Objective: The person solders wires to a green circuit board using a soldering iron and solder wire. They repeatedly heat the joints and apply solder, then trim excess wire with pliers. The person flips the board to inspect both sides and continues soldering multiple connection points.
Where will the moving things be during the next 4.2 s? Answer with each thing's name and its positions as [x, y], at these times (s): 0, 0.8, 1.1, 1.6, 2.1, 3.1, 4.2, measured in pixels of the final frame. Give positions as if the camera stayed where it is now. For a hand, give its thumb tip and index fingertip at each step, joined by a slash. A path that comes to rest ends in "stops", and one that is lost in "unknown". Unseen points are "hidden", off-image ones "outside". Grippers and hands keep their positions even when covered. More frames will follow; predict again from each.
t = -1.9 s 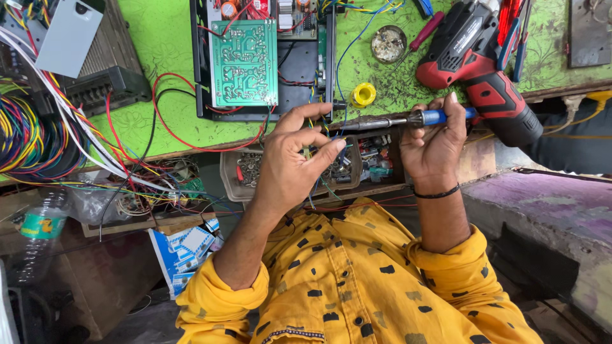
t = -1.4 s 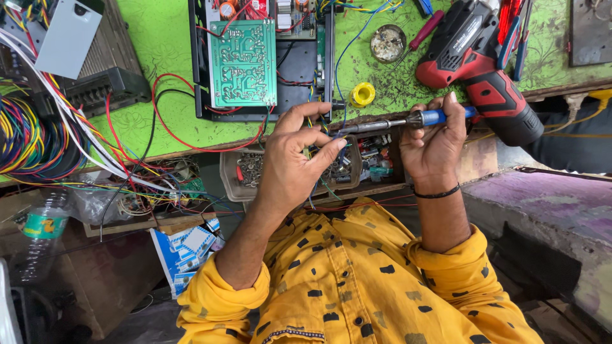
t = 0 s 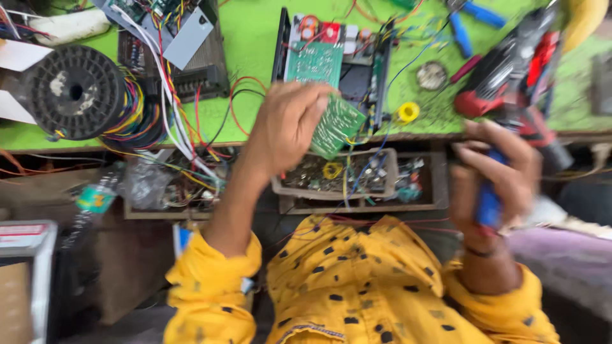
blue-handled soldering iron: [499, 153] [416, 92] [419, 89] [425, 92] [428, 91] [425, 87] [445, 100]
small green circuit board: [336, 127] [335, 81] [334, 85] [332, 89] [333, 86] [345, 98] [380, 110]
thin yellow and blue wires: [352, 172] [326, 138] [326, 138] [326, 138] [326, 138] [326, 138] [377, 144]
left hand: [322, 103]/[331, 98] [358, 61]/[332, 51] [336, 32]/[333, 38] [314, 26]/[331, 35] [310, 9]/[338, 24] [345, 73]/[339, 81] [379, 137]/[346, 101]
right hand: [459, 161]/[469, 152] [374, 138]/[366, 126] [372, 136]/[367, 126] [374, 135]/[373, 126] [376, 134]/[376, 124] [358, 139]/[369, 115] [394, 138]/[390, 126]

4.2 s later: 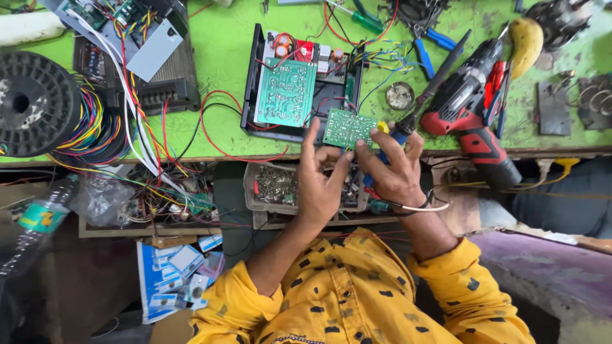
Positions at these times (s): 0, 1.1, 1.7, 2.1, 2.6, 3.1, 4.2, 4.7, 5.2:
blue-handled soldering iron: [409, 122] [455, 198] [429, 193] [425, 191] [430, 192] [430, 192] [442, 194] [408, 111] [430, 50]
small green circuit board: [350, 130] [352, 139] [354, 139] [354, 138] [353, 139] [353, 139] [355, 137] [350, 129] [350, 90]
thin yellow and blue wires: [348, 167] [344, 176] [340, 177] [339, 176] [339, 176] [339, 177] [341, 176] [330, 172] [339, 165]
left hand: [349, 156]/[317, 120] [343, 161]/[334, 132] [345, 163]/[337, 133] [346, 164]/[337, 134] [345, 164]/[336, 134] [345, 164]/[336, 134] [343, 165]/[335, 134] [327, 166]/[309, 126] [335, 96]/[328, 64]
right hand: [364, 156]/[360, 146] [484, 216]/[492, 204] [444, 209]/[456, 197] [441, 204]/[451, 192] [449, 204]/[457, 193] [446, 205]/[457, 194] [466, 211]/[473, 195] [377, 156]/[366, 137] [382, 77]/[386, 58]

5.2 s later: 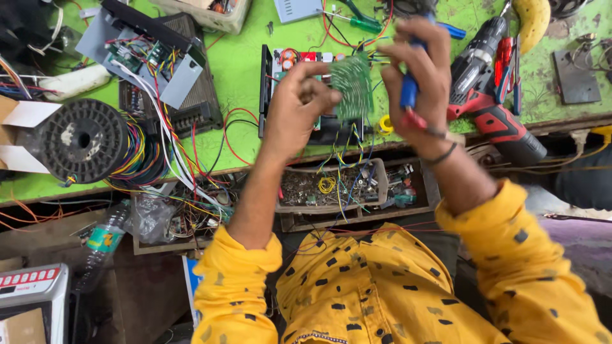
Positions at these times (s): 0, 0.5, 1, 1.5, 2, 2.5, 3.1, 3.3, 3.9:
blue-handled soldering iron: [421, 38] [410, 58] [411, 74] [416, 71] [408, 72] [412, 75] [436, 88] [402, 114] [409, 108]
small green circuit board: [351, 86] [361, 91] [362, 107] [367, 105] [357, 108] [355, 113] [348, 108] stops
thin yellow and blue wires: [346, 153] [347, 149] [348, 154] [350, 156] [357, 154] [345, 156] [350, 160] [354, 158] [362, 155]
left hand: [341, 95]/[332, 67] [322, 156]/[312, 159] [353, 173]/[352, 167] [355, 188]/[335, 163] [362, 139]/[351, 135] [337, 158]/[341, 149] [352, 166]/[351, 157] [362, 171]/[365, 163] [366, 166]/[367, 161]
right hand: [380, 70]/[381, 53] [369, 101]/[390, 99] [368, 118]/[389, 108] [374, 109]/[393, 104] [370, 109]/[384, 104] [370, 114]/[383, 103] [384, 128]/[388, 113] [366, 177]/[369, 157] [373, 157]/[378, 145]

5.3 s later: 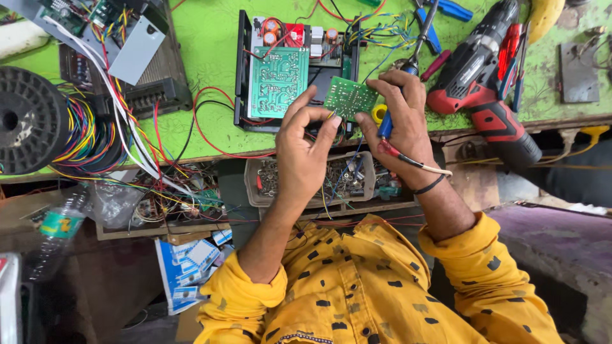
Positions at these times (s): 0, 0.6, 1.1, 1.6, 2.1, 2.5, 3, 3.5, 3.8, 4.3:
blue-handled soldering iron: [410, 67] [431, 82] [480, 167] [438, 173] [430, 170] [418, 164] [412, 165] [448, 97] [410, 52] [407, 54]
small green circuit board: [350, 99] [342, 106] [344, 103] [344, 103] [343, 104] [341, 103] [339, 102] [339, 99] [340, 98] [334, 96]
thin yellow and blue wires: [338, 136] [329, 158] [331, 156] [332, 154] [330, 154] [330, 153] [330, 151] [332, 148] [334, 145] [341, 141]
left hand: [338, 121]/[331, 118] [334, 128]/[329, 124] [337, 127]/[331, 122] [338, 126]/[331, 123] [336, 126]/[327, 124] [329, 124]/[323, 124] [331, 124]/[323, 125] [332, 120]/[326, 123] [334, 118]/[326, 122] [344, 145]/[337, 135]
right hand: [360, 116]/[371, 82] [402, 125]/[396, 102] [495, 196]/[509, 182] [445, 194]/[459, 180] [434, 188]/[445, 176] [423, 181]/[433, 170] [417, 183]/[427, 171] [408, 137]/[409, 130] [365, 122]/[369, 75] [347, 127]/[363, 80]

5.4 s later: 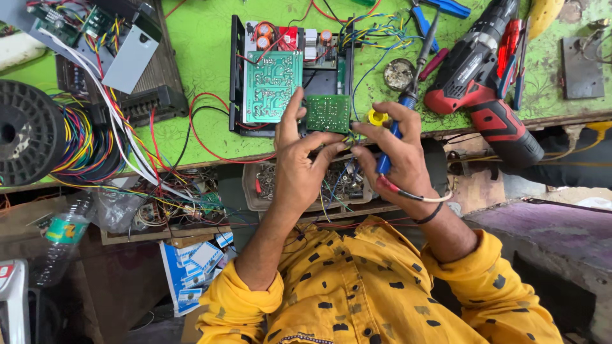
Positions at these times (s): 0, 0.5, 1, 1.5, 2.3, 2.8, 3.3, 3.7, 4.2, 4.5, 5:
blue-handled soldering iron: [410, 93] [393, 87] [395, 85] [398, 60] [446, 157] [434, 189] [431, 186] [431, 181] [434, 187] [474, 147] [407, 74]
left hand: [340, 148]/[339, 137] [344, 148]/[340, 136] [345, 150]/[341, 139] [345, 148]/[334, 151] [343, 147]/[336, 149] [346, 146]/[339, 149] [348, 146]/[341, 148] stops
right hand: [356, 150]/[359, 124] [349, 144]/[354, 135] [350, 143]/[352, 132] [354, 125]/[351, 94] [437, 186]/[457, 162] [450, 212]/[464, 191] [444, 204]/[459, 186] [447, 202]/[460, 180] [448, 208]/[464, 186] [440, 191]/[445, 181] [349, 158]/[363, 103]

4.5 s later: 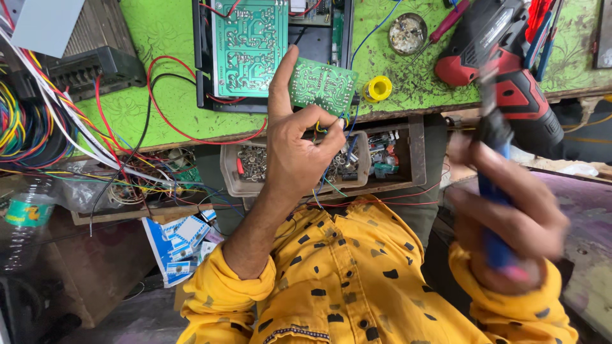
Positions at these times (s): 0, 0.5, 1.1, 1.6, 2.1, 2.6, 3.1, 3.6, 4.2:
blue-handled soldering iron: [494, 139] [417, 39] [416, 48] [451, 35] [432, 39] [436, 48] [422, 58] [419, 57] [425, 169]
small green circuit board: [322, 87] [327, 93] [331, 87] [353, 65] [337, 73] [346, 79] [339, 87] [337, 92] [346, 94]
thin yellow and blue wires: [333, 130] [334, 133] [319, 126] [333, 125] [321, 116] [322, 114] [318, 124] [317, 127] [325, 129]
left hand: [341, 125]/[333, 127] [337, 136]/[332, 124] [318, 132]/[310, 120] [328, 134]/[320, 128] [317, 121]/[311, 115] [311, 102]/[306, 91] [308, 101]/[303, 101] [305, 104]/[298, 105] [313, 106]/[307, 105]
right hand: [448, 188]/[456, 178] [342, 140]/[361, 75] [342, 127]/[365, 75] [357, 110]/[392, 54] [348, 114]/[376, 60] [350, 116]/[382, 71] [343, 121]/[374, 78] [348, 131]/[373, 84] [440, 200]/[456, 185]

